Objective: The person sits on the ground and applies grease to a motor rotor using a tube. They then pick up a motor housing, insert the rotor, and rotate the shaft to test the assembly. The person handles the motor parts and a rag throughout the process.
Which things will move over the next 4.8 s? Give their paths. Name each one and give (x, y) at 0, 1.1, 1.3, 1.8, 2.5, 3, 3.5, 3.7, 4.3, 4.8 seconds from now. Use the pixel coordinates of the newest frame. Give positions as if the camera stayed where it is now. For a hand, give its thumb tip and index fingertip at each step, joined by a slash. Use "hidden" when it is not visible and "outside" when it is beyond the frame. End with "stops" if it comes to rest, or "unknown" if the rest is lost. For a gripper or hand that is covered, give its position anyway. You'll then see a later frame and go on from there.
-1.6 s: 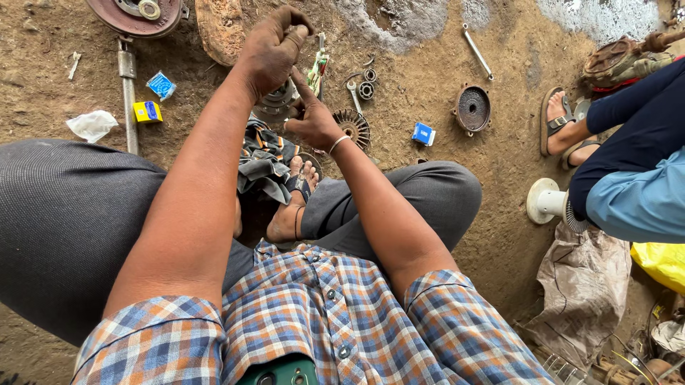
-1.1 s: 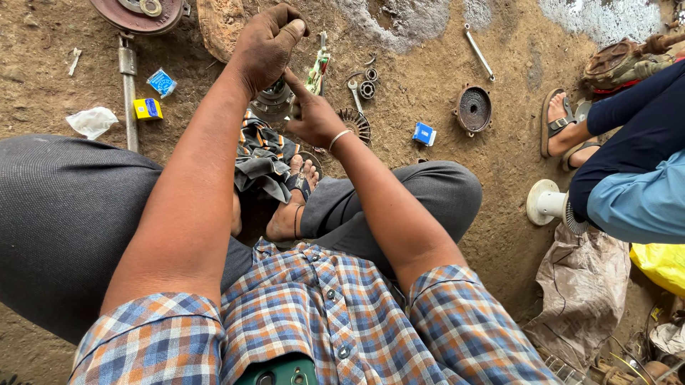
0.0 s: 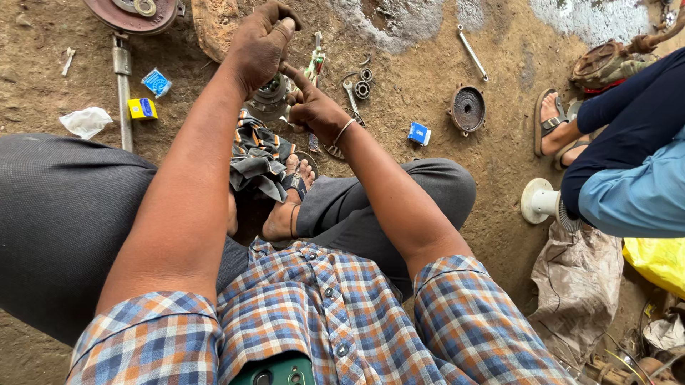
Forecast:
metal motor rotor with shaft: (270, 87) (270, 83) (274, 81) (274, 82) (272, 79) (277, 79) (276, 89) (283, 79) (282, 77) (276, 83)
left hand: (290, 21)/(299, 24) (279, 12)/(275, 21) (284, 15)/(285, 12) (291, 16)/(292, 15) (281, 15)/(292, 1) (281, 19)/(278, 7) (288, 13)/(293, 36) (297, 27)/(296, 27) (295, 17)/(289, 15) (295, 2)/(295, 6)
right hand: (289, 118)/(281, 66) (298, 113)/(294, 49) (287, 116)/(276, 56) (323, 85)/(279, 62) (288, 111)/(279, 54) (336, 86)/(300, 59) (304, 115)/(288, 65) (345, 89)/(310, 55) (334, 104)/(317, 53) (289, 117)/(288, 60)

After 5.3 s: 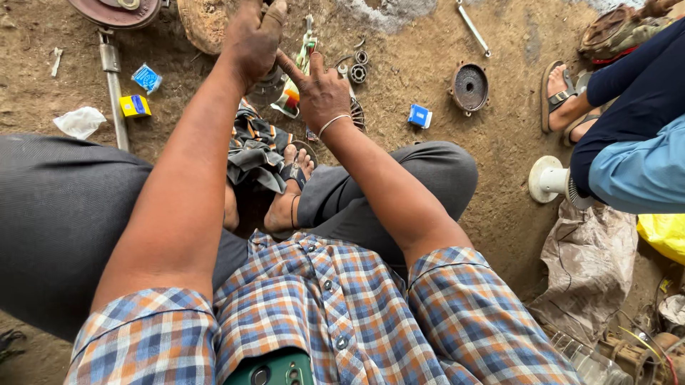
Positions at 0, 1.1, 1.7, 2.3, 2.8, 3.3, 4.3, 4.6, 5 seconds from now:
metal motor rotor with shaft: (269, 77) (262, 73) (259, 66) (262, 66) (264, 67) (265, 57) stops
left hand: (277, 6)/(276, 4) outside/(268, 22) outside/(261, 15) unknown
right hand: (309, 86)/(277, 50) (309, 79)/(275, 50) (276, 82)/(261, 43) (297, 91)/(271, 47) (282, 101)/(271, 44) (275, 99)/(288, 44) (320, 72)/(291, 39) (265, 94)/(284, 41) (255, 95)/(274, 41)

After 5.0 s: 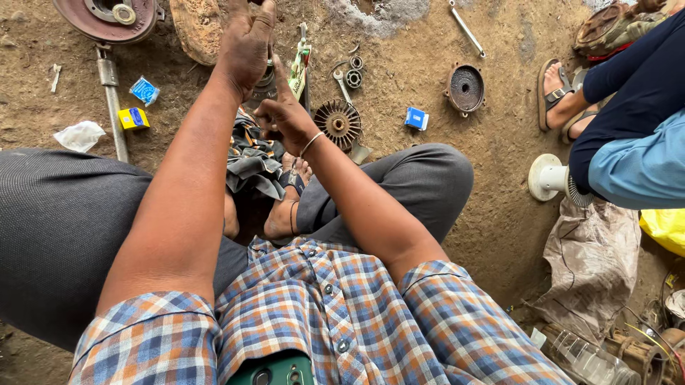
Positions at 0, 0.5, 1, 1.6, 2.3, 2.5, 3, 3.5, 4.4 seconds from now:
metal motor rotor with shaft: (264, 76) (265, 81) (262, 78) (261, 73) (245, 72) (247, 74) (257, 77) (262, 74) (265, 79)
left hand: (267, 3)/outside (270, 21)/(272, 14) outside (259, 6)/(259, 2) outside/(227, 10) outside/(232, 10) outside/(255, 10) outside/(260, 6) outside/(272, 6)
right hand: (260, 111)/(277, 59) (306, 98)/(280, 60) (264, 118)/(275, 56) (305, 113)/(293, 61) (287, 45)/(249, 47) (285, 50)/(248, 57) (276, 102)/(274, 53) (286, 101)/(276, 45) (286, 111)/(280, 52)

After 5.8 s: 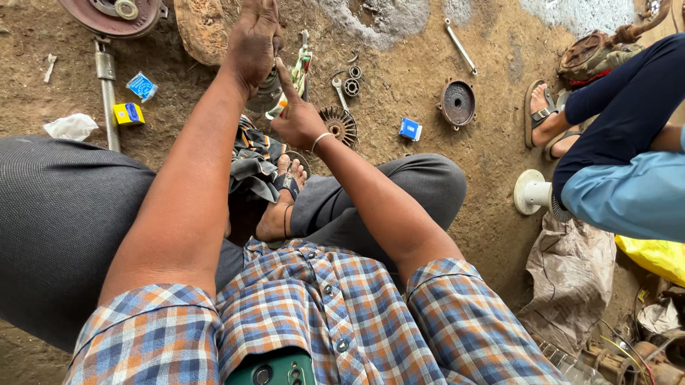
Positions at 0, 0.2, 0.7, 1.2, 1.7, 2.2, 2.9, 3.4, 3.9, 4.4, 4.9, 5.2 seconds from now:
left hand: outside (278, 2)/outside (276, 8)/(279, 8) (274, 6)/outside (262, 16)/(277, 2) (284, 9)/(285, 2) (279, 11)/(283, 4) (279, 16)/(283, 6) outside/(288, 19) (294, 17)/(300, 14) (278, 12)/outside (278, 6)/outside
right hand: (277, 122)/(283, 60) (276, 118)/(280, 57) (309, 111)/(309, 55) (268, 115)/(283, 53) (301, 111)/(299, 50) (285, 116)/(283, 63) (285, 119)/(285, 63) (272, 115)/(284, 56) (291, 119)/(295, 56) (311, 106)/(301, 57) (303, 106)/(300, 57) (270, 119)/(283, 61)

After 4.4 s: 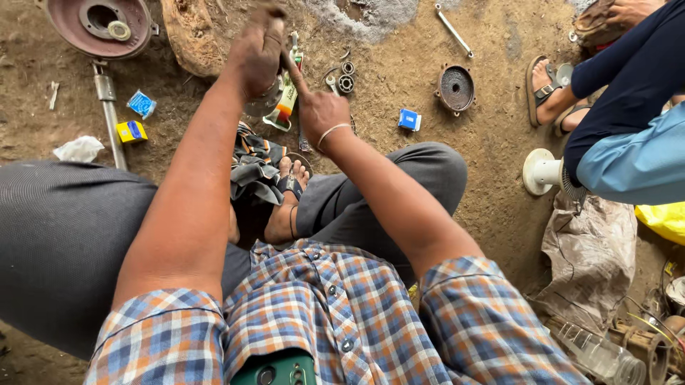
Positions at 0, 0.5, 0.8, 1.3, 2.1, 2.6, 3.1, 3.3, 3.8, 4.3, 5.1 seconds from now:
metal motor rotor with shaft: (268, 93) (263, 89) (259, 98) (261, 92) (262, 99) (265, 99) (268, 93) (266, 101) (265, 97) (263, 99) (255, 86)
left hand: (279, 21)/(284, 18) (262, 18)/outside (261, 12)/outside (268, 8)/outside (268, 25)/(272, 9) (269, 20)/outside (268, 13)/outside (272, 9)/outside (266, 3)/outside (269, 12)/(286, 13) (230, 4)/(247, 22)
right hand: (305, 108)/(291, 60) (298, 109)/(290, 61) (266, 125)/(273, 66) (281, 128)/(283, 66) (282, 116)/(268, 67) (265, 118)/(273, 70) (305, 120)/(294, 72) (266, 124)/(283, 71) (263, 122)/(279, 75) (277, 119)/(283, 87) (304, 57)/(258, 60)

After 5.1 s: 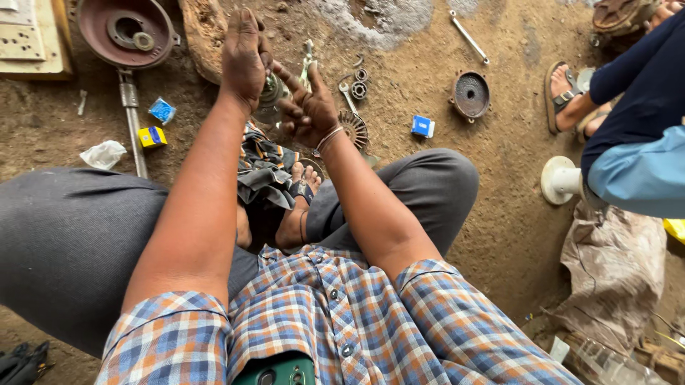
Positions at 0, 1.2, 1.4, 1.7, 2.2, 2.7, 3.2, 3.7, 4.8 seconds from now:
metal motor rotor with shaft: (269, 91) (287, 96) (289, 97) (291, 98) (291, 99) (294, 90) (297, 81) (309, 78) (310, 79)
left hand: (245, 12)/(261, 29) (297, 41)/(293, 17) (309, 39)/(308, 20) (296, 7)/outside (297, 12)/outside (309, 25)/outside (350, 38)/outside (210, 144)/(194, 125) outside
right hand: (316, 63)/(272, 66) (333, 109)/(310, 75) (340, 112)/(326, 61) (300, 124)/(306, 71) (331, 120)/(321, 64) (319, 114)/(325, 101) (325, 52)/(302, 18) (319, 45)/(347, 0) (324, 48)/outside

